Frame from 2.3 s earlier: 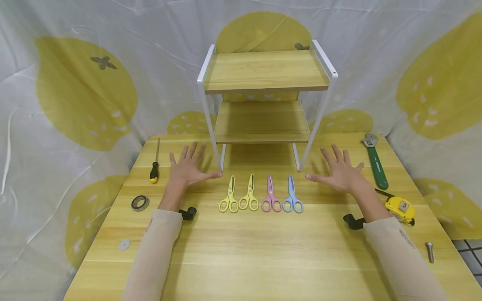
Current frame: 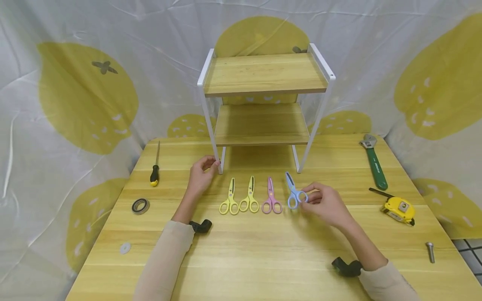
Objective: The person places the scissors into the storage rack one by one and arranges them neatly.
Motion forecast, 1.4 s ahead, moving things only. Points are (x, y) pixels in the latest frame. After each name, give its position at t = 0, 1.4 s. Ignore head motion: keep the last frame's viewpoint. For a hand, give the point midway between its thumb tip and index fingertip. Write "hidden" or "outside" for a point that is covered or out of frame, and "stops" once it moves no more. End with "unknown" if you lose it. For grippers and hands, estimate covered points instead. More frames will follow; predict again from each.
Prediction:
blue scissors: (294, 191) (253, 64)
right hand: (297, 200) (254, 68)

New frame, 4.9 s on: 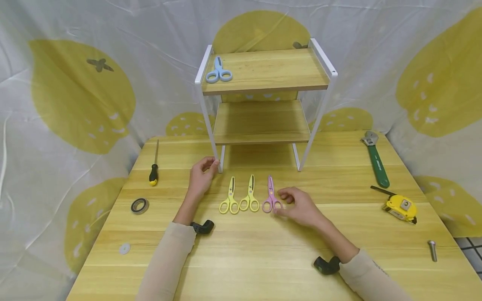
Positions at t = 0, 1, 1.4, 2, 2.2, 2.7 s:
pink scissors: (271, 196) (275, 196) (279, 184) (279, 105) (271, 82) (256, 64)
right hand: (271, 204) (274, 204) (281, 193) (281, 118) (271, 93) (253, 68)

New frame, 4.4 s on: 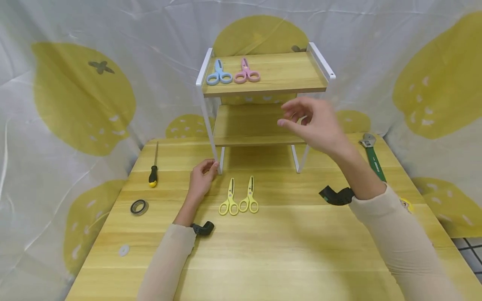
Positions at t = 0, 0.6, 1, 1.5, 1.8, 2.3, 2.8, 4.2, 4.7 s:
yellow scissors: (249, 196) (249, 196) (249, 196) (249, 196) (250, 196) (251, 195) (258, 193) (287, 62) (277, 67)
right hand: (275, 117) (261, 180) (253, 195) (246, 204) (245, 207) (248, 204) (256, 198) (286, 67) (275, 64)

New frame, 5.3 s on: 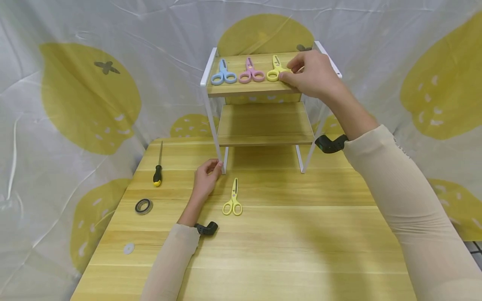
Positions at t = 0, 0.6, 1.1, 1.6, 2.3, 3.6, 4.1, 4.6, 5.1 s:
yellow scissors: (233, 199) (233, 199) (233, 199) (233, 199) (233, 199) (243, 197) (270, 166) (311, 98) (323, 56)
right hand: (280, 69) (293, 84) (275, 153) (246, 196) (233, 208) (243, 205) (273, 176) (315, 110) (325, 60)

